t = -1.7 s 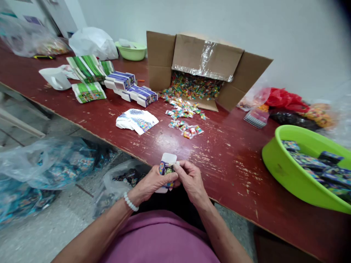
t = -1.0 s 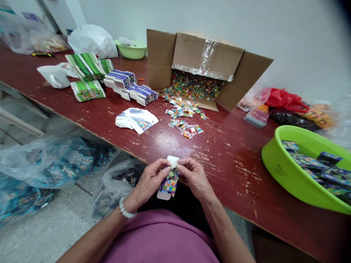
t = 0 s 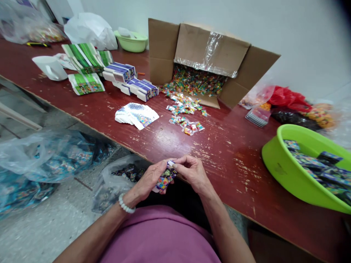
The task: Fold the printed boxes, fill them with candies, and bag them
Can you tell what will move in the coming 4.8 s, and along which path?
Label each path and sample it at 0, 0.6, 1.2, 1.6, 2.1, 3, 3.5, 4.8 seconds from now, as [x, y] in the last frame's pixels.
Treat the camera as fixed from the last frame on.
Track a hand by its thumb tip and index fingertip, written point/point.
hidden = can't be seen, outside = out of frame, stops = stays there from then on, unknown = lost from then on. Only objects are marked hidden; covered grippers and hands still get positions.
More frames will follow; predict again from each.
purple printed candy box: [165, 178] [164, 180] [151, 192] [144, 180] [160, 174] [158, 181] [158, 181] hidden
colorful wrapped candy: [189, 131] [189, 131] [186, 132] [180, 146] hidden hidden hidden hidden
left hand: [168, 162]/[176, 160] [170, 163]/[172, 160] [155, 189]/[156, 179] [146, 184]/[147, 180] [168, 178]/[167, 171] [163, 159]/[171, 164] [163, 160]/[171, 163] [147, 127]/[143, 120]
right hand: [172, 166]/[174, 167] [171, 168]/[167, 169] [186, 136]/[190, 135] [183, 146]/[185, 144] [169, 163]/[170, 155] [168, 171]/[164, 174] [166, 171]/[164, 173] [179, 157]/[178, 157]

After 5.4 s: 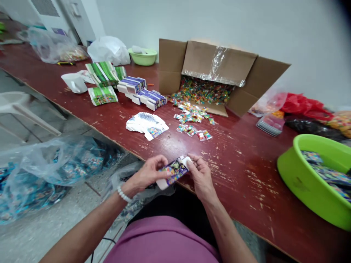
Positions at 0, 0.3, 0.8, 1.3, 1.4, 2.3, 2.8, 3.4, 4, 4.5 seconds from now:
purple printed candy box: [174, 172] [174, 191] [173, 182] [179, 180] [179, 182] [172, 189] [171, 187] [172, 190] [168, 165] [175, 177]
colorful wrapped candy: [208, 135] [208, 135] [208, 135] [208, 135] [208, 135] [208, 135] [208, 135] [208, 135] [200, 153] [191, 169]
left hand: [172, 171]/[169, 166] [179, 196]/[189, 197] [185, 185]/[184, 184] [179, 178]/[173, 160] [179, 178]/[177, 166] [172, 168]/[182, 170] [174, 168]/[184, 175] [179, 187]/[180, 183] [168, 167]/[167, 158] [174, 180]/[176, 167]
right hand: [188, 161]/[188, 156] [183, 168]/[181, 166] [181, 174]/[177, 170] [186, 169]/[187, 161] [186, 170]/[184, 169] [180, 176]/[179, 180] [179, 174]/[179, 175] [210, 134]/[211, 134] [205, 154]/[205, 154] [196, 167]/[196, 166]

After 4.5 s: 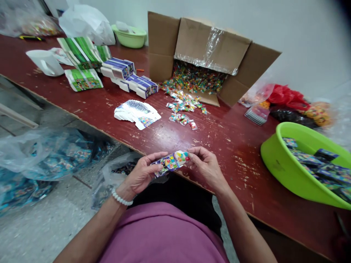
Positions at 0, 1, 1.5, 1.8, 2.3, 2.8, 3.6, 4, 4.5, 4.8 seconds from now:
purple printed candy box: [167, 164] [172, 172] [172, 170] [169, 170] [166, 173] [162, 175] [156, 175] hidden hidden hidden
purple printed candy box: [148, 120] [148, 120] [148, 120] [148, 120] [148, 120] [148, 120] [148, 120] [148, 120] [162, 141] [173, 157]
colorful wrapped candy: [183, 156] [182, 158] [182, 160] [180, 163] hidden hidden hidden hidden hidden hidden
left hand: [166, 167]/[168, 155] [176, 180]/[177, 163] [179, 175]/[181, 164] [174, 158]/[180, 162] [172, 160]/[176, 163] [164, 152]/[173, 164] [161, 158]/[169, 155] [134, 144]/[133, 137] unknown
right hand: [188, 154]/[188, 153] [189, 155]/[188, 154] [186, 157]/[185, 154] [188, 151]/[189, 152] [176, 162]/[175, 159] [169, 166]/[165, 166] [163, 171]/[160, 166] [181, 154]/[180, 150] [181, 152]/[180, 151] [178, 149]/[177, 146]

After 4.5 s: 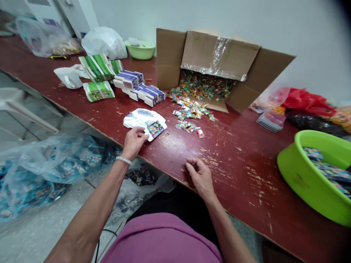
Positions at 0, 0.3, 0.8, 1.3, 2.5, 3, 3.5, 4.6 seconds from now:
purple printed candy box: [168, 151] [179, 168] [170, 180] [177, 174] [169, 186] [170, 184] [170, 182] [173, 177]
red and white wrapped candy: [200, 133] [200, 133] [200, 133] [200, 133] [200, 133] [200, 133] [200, 133] [188, 168]
right hand: [187, 162]/[187, 160] [185, 160]/[184, 156] [178, 172]/[174, 160] [184, 166]/[183, 163] [178, 171]/[176, 172] [179, 168]/[176, 170] [184, 159]/[182, 162] [189, 168]/[191, 163]

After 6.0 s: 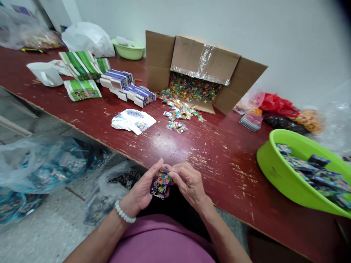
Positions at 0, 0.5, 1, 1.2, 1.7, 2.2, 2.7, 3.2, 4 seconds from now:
purple printed candy box: [161, 184] [161, 183] [158, 182] [157, 178] [138, 181] hidden hidden hidden hidden
purple printed candy box: hidden hidden [144, 125] [144, 125] [144, 125] [144, 125] [143, 124] [152, 185] [156, 185]
left hand: [165, 161]/[170, 171] [165, 164]/[171, 170] [163, 165]/[169, 163] [159, 160]/[164, 163] [140, 167]/[145, 164] [142, 131]/[134, 123] [143, 126]/[139, 122] [157, 187]/[159, 187] [167, 195]/[166, 192]
right hand: [171, 173]/[167, 175] [168, 173]/[166, 172] [165, 179]/[164, 171] [154, 192]/[158, 162] [140, 191]/[141, 162] [153, 171]/[155, 159] [154, 169]/[156, 157] [159, 171]/[158, 165] [163, 185]/[162, 183]

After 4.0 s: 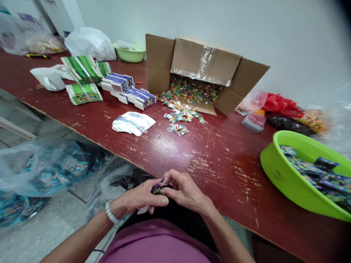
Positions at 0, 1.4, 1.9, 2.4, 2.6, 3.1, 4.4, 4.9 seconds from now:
purple printed candy box: [157, 191] [165, 174] [164, 186] [159, 189] [155, 187] [155, 187] [159, 194] [156, 191]
left hand: [168, 202]/[167, 197] [168, 179]/[162, 160] [166, 180]/[164, 171] [162, 176]/[160, 168] [160, 173]/[164, 171] [155, 168]/[163, 172] [158, 169]/[171, 171] [159, 167]/[170, 171]
right hand: [164, 190]/[162, 188] [170, 173]/[176, 160] [170, 171]/[169, 171] [166, 175]/[169, 174] [161, 172]/[168, 163] [161, 177]/[164, 173] [164, 180]/[163, 181] [165, 183]/[162, 184]

